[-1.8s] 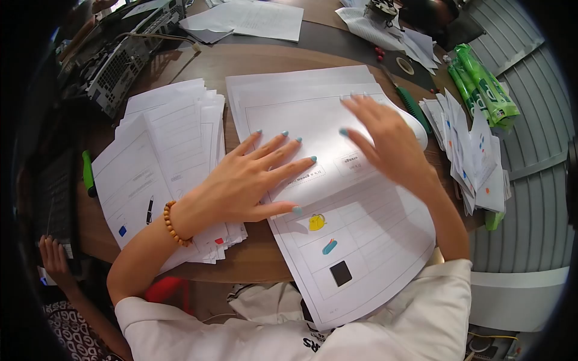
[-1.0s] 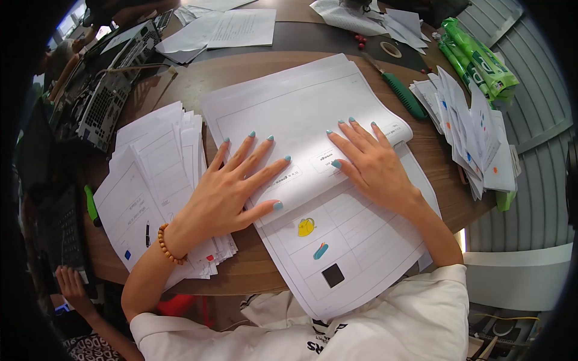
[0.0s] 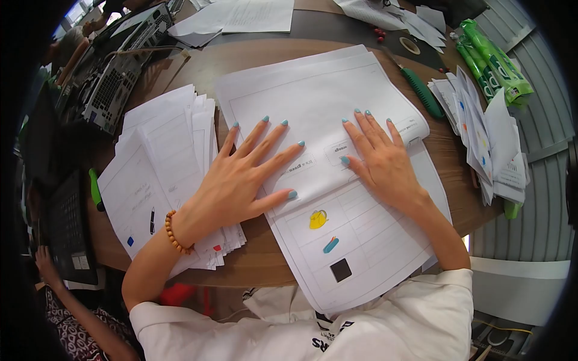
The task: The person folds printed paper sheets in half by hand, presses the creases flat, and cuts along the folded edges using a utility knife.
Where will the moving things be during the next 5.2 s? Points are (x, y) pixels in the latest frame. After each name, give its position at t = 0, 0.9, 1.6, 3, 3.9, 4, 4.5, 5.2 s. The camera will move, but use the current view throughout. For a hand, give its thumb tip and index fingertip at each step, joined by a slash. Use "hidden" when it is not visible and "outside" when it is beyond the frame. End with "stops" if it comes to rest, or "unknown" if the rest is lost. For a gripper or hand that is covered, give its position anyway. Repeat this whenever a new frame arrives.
worksheet with pencil and outline drawings: (318, 128) (318, 128) (306, 122) (332, 107) (322, 126) (320, 125) (277, 136) (272, 145)
right hand: (347, 158)/(348, 125) (379, 185)/(403, 148) (365, 209)/(369, 166) (428, 124)/(421, 128) (366, 137)/(370, 121) (369, 136)/(373, 121) (337, 171)/(301, 153) (318, 182)/(287, 166)

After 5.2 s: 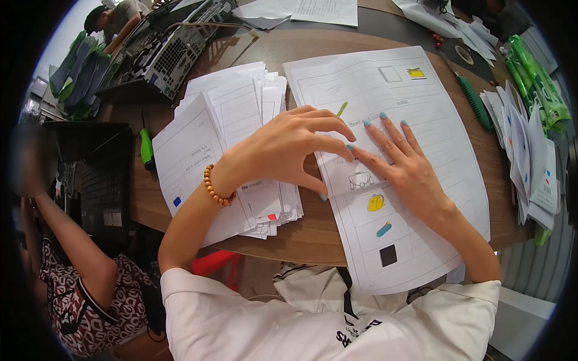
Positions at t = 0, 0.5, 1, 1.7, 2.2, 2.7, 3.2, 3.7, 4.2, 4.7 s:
worksheet with pencil and outline drawings: (345, 126) (345, 127) (352, 127) (359, 126) (463, 55) (520, 151) (527, 156) stops
worksheet with yellow backpack and school supplies: (420, 171) (420, 171) (420, 171) (420, 171) (420, 171) (420, 171) (420, 171) (399, 173) (397, 154) (407, 179)
left hand: (325, 191)/(350, 161) (329, 205)/(349, 184) (332, 190)/(355, 182) (327, 181)/(358, 177) (330, 167)/(364, 151) (328, 170)/(362, 156) (332, 170)/(363, 159) (335, 170)/(362, 162) (327, 146)/(354, 132) (331, 154)/(353, 146)
right hand: (379, 171)/(353, 150) (400, 193)/(369, 161) (360, 91)/(363, 72) (427, 189)/(428, 157) (511, 122)/(511, 98) (519, 167)/(518, 158) (441, 279)/(435, 261) (445, 284)/(448, 279) (451, 264)/(448, 251) (456, 274)/(465, 265)

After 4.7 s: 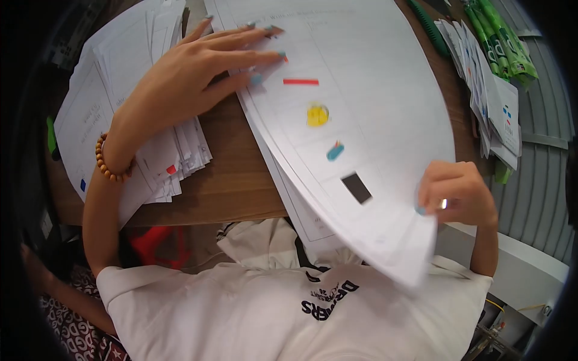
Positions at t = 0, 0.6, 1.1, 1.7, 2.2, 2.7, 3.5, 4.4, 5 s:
worksheet with yellow backpack and school supplies: (348, 95) (321, 31) (336, 26) (335, 23) (332, 31) (341, 38) (347, 40) (340, 30) (280, 40)
left hand: (240, 73)/(269, 60) (282, 168)/(321, 85) (284, 147)/(308, 76) (276, 116)/(301, 67) (261, 106)/(297, 73) (257, 104)/(299, 70) (248, 94)/(298, 66) (245, 97)/(296, 66) (262, 140)/(251, 84)
right hand: (426, 213)/(437, 203) outside (381, 74)/(384, 40) unknown

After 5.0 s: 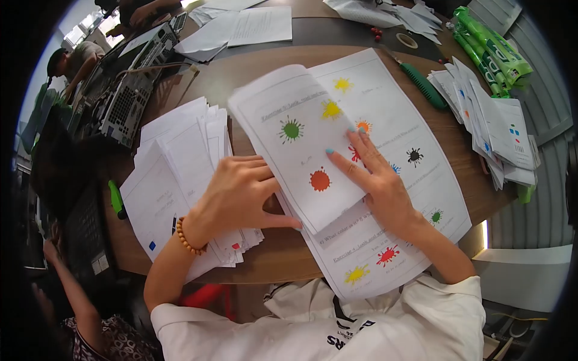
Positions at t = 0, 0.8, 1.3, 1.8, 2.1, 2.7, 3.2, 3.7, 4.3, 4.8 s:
worksheet with yellow backpack and school supplies: (303, 149) (318, 139) (315, 138) (315, 138) (315, 137) (314, 138) (306, 136) (306, 138) (331, 140) (487, 125)
left hand: (299, 224)/(287, 184) (273, 202)/(272, 183) (279, 200)/(270, 181) (282, 208)/(288, 178) (290, 215)/(288, 184) (307, 210)/(286, 185) (304, 211)/(330, 182) (304, 213)/(330, 181) (300, 218)/(330, 188) (297, 215)/(323, 174)
right hand: (365, 180)/(331, 156) (338, 192)/(298, 183) (325, 190)/(292, 179) (319, 198)/(293, 187) (348, 196)/(321, 178) (382, 196)/(362, 174) (350, 175)/(348, 136) (321, 121)/(329, 86) (371, 171)/(364, 161) (496, 137)/(507, 136)

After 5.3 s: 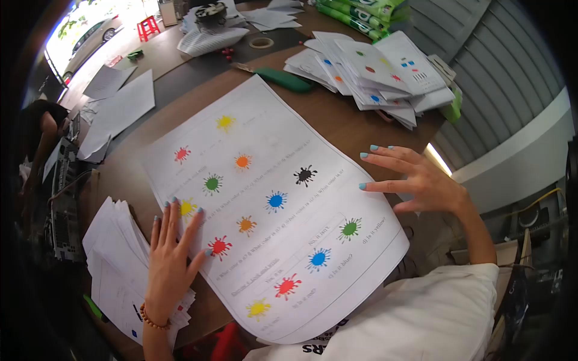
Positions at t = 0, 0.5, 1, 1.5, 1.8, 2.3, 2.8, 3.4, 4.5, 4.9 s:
worksheet with colorful paint splats: (266, 203) (272, 209) (278, 210) (279, 209) (274, 205) (258, 201) (215, 164) (211, 176) (228, 170) (230, 167)
left hand: (202, 255)/(199, 214) (201, 253)/(199, 216) (193, 253)/(195, 217) (187, 248)/(188, 214) (190, 250)/(190, 214) (184, 253)/(185, 222) (125, 222)/(159, 216) (218, 247)/(217, 210) (213, 239)/(214, 208) (211, 237)/(206, 210)
right hand: (396, 200)/(369, 186) (382, 193)/(387, 184) (388, 177)/(385, 174) (373, 193)/(369, 187) (371, 195)/(371, 195) (335, 139)/(334, 136) (275, 107)/(280, 103) (259, 163)/(243, 143) (270, 209)/(265, 196) (269, 210)/(269, 194)

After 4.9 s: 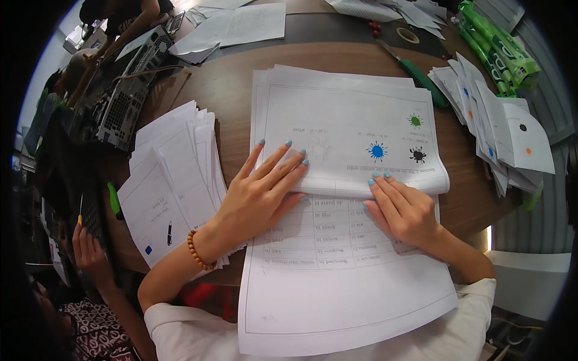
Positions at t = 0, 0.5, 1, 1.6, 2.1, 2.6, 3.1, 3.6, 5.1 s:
worksheet with colorful paint splats: (346, 137) (350, 135) (331, 152) (331, 152) (332, 155) (340, 160) (340, 166) (340, 157) (322, 117)
left hand: (295, 195)/(306, 167) (280, 171)/(280, 133) (226, 100)/(256, 112) (245, 118)/(252, 125) (248, 118)/(254, 128) (252, 125)/(245, 124) (254, 124)/(242, 127) (254, 126)/(241, 130) (216, 109)/(225, 113)
right hand: (369, 201)/(377, 186) (372, 198)/(378, 187) (371, 214)/(373, 207) (369, 219)/(373, 210) (370, 219)/(376, 211) (367, 240)/(370, 185) (387, 236)/(403, 176) (284, 277)/(267, 228) (443, 111)/(423, 107)

